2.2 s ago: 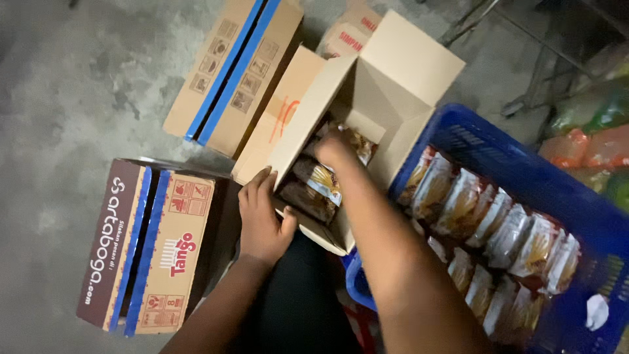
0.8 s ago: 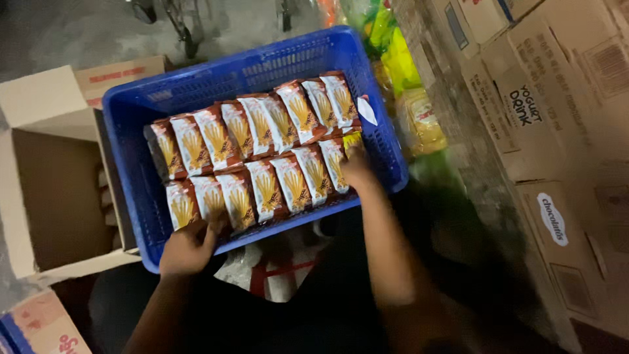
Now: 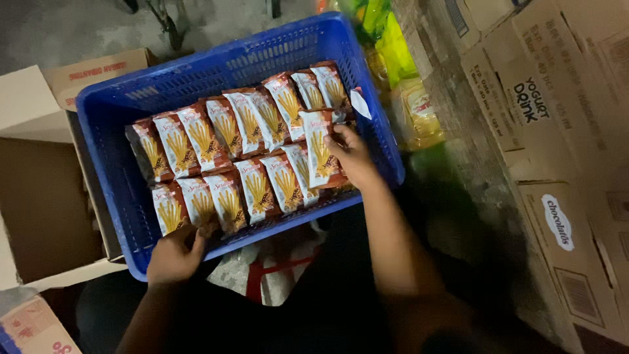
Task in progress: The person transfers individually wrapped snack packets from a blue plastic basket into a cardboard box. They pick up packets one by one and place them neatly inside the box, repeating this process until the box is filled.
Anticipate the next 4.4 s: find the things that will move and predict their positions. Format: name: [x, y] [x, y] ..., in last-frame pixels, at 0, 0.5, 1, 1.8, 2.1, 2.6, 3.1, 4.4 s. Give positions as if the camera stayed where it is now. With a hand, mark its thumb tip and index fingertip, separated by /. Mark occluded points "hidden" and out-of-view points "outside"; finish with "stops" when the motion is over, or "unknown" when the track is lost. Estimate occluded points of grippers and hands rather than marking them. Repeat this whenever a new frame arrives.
white and brown snack packet: [322, 148] [241, 213] [3, 204] [83, 148] [90, 151] [94, 152] [104, 150] [73, 161]
left hand: [203, 236]/[199, 243] [82, 285]/[45, 279] [56, 283]/outside [57, 278]/[20, 268] stops
right hand: [326, 143]/[327, 135] [248, 206]/[245, 184] [48, 198]/[39, 177] [74, 159]/[77, 150] [79, 159]/[80, 149] [96, 182]/[100, 165] [100, 185]/[106, 163] [87, 170]/[78, 147]

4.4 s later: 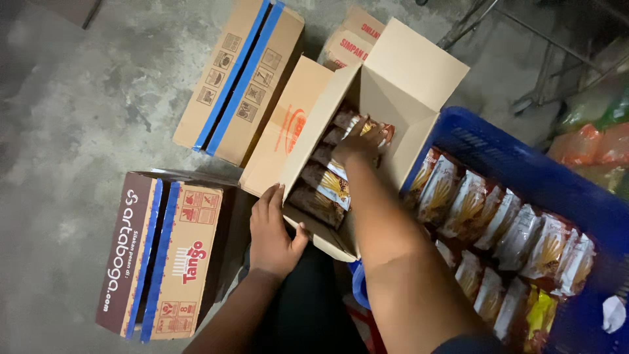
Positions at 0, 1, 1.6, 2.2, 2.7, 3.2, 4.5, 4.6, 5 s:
white and brown snack packet: hidden hidden [533, 334] [501, 305] [515, 312] [508, 309] [327, 192] [327, 204] [313, 204]
left hand: [301, 228]/[285, 189] [301, 226]/[280, 192] [331, 312]/[336, 289] [365, 317]/[364, 275] [358, 306]/[356, 265] [298, 251]/[283, 220] [306, 235]/[283, 213] stops
right hand: [355, 136]/[372, 115] [471, 293]/[470, 286] [552, 353]/[534, 343] [504, 315]/[502, 315] [521, 323]/[523, 325] [509, 320]/[507, 323] [335, 190]/[335, 188] [335, 198]/[333, 195] [327, 200]/[328, 200]

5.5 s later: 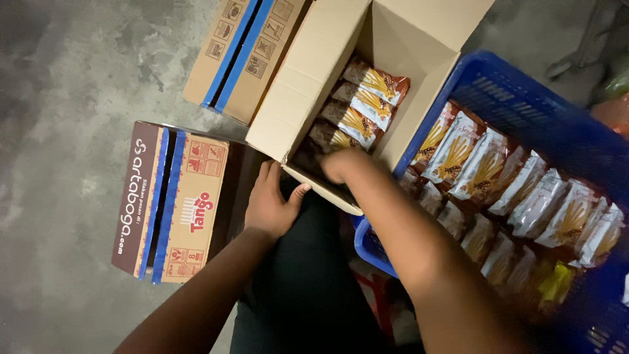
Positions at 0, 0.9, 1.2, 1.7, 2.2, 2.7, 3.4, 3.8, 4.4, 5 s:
white and brown snack packet: [313, 162] [331, 167] stops
white and brown snack packet: hidden [524, 276] [524, 276] [519, 277] [545, 281] [491, 266] [346, 120] [338, 137] [333, 146] [345, 147]
left hand: [308, 187]/[288, 164] [296, 182]/[275, 162] [368, 261]/[366, 258] [406, 296]/[404, 266] [392, 277]/[390, 258] [308, 200]/[275, 167] [306, 185]/[282, 151] [303, 182]/[282, 148] [306, 184]/[285, 149] [308, 192]/[281, 156]
right hand: [339, 174]/[330, 166] [497, 292]/[491, 267] [524, 287]/[519, 280] [509, 282]/[505, 282] [551, 287]/[551, 279] [498, 278]/[501, 259] [369, 132]/[367, 113] [344, 129]/[345, 128] [322, 152]/[337, 135] [376, 241]/[363, 223]

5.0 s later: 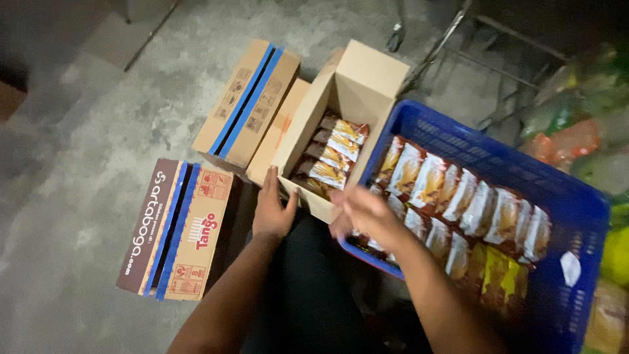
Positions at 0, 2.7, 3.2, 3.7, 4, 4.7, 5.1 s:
white and brown snack packet: [458, 258] [458, 258] [458, 258] [458, 258] [458, 264] [479, 261] [436, 188]
right hand: [347, 213]/[338, 205] [431, 301]/[422, 299] outside [482, 276]/[480, 282] [459, 270]/[468, 279] [490, 272]/[491, 268] [445, 196]/[445, 195]

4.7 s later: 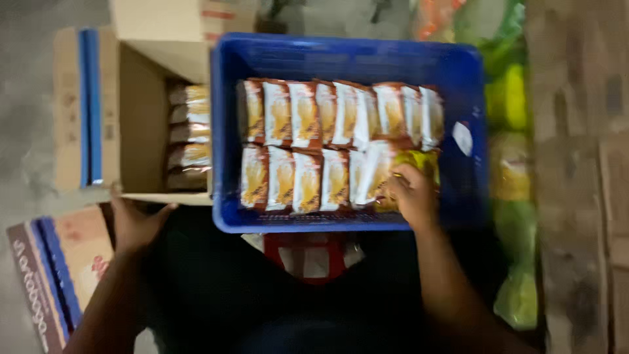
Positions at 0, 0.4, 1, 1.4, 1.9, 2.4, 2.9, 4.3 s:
white and brown snack packet: [376, 172] [275, 133] [199, 128] [198, 130] [212, 133] [192, 132] stops
white and brown snack packet: hidden hidden hidden hidden hidden hidden [364, 181] [381, 169]
left hand: [175, 208]/[129, 178] [177, 202]/[125, 180] [171, 196]/[128, 176] [172, 194]/[128, 175] [172, 196]/[130, 177] [165, 197]/[125, 176] [157, 200]/[130, 177] [162, 191]/[138, 177]
right hand: [389, 178]/[390, 173] [283, 137]/[283, 135] [196, 118]/[201, 119] [187, 127]/[192, 118] [190, 142]/[186, 125] [204, 155]/[189, 148] [364, 191]/[365, 194] [396, 170]/[392, 162]

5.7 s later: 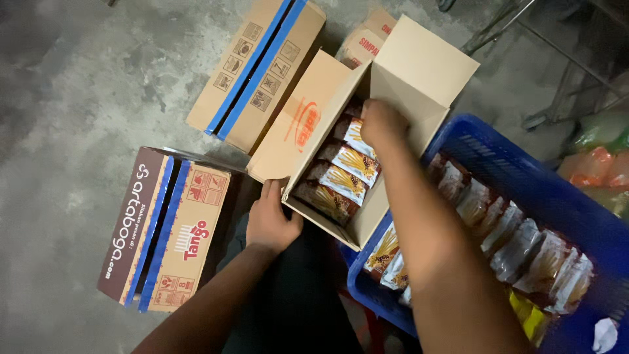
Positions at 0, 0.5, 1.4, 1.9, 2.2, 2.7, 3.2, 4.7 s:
white and brown snack packet: [451, 286] [451, 286] [451, 286] [451, 286] [451, 286] [452, 286] [470, 303] [388, 125]
left hand: [295, 215]/[291, 185] [295, 217]/[293, 189] [298, 219]/[291, 188] [297, 212]/[286, 183] [295, 207]/[291, 187] [303, 205]/[294, 183] [302, 207]/[295, 187] [295, 210]/[294, 186]
right hand: [368, 128]/[365, 124] [349, 148]/[353, 137] [347, 162]/[345, 149] [478, 300]/[468, 281] [488, 327]/[485, 330] [453, 298]/[462, 314] [484, 317]/[485, 307] [367, 118]/[374, 103]

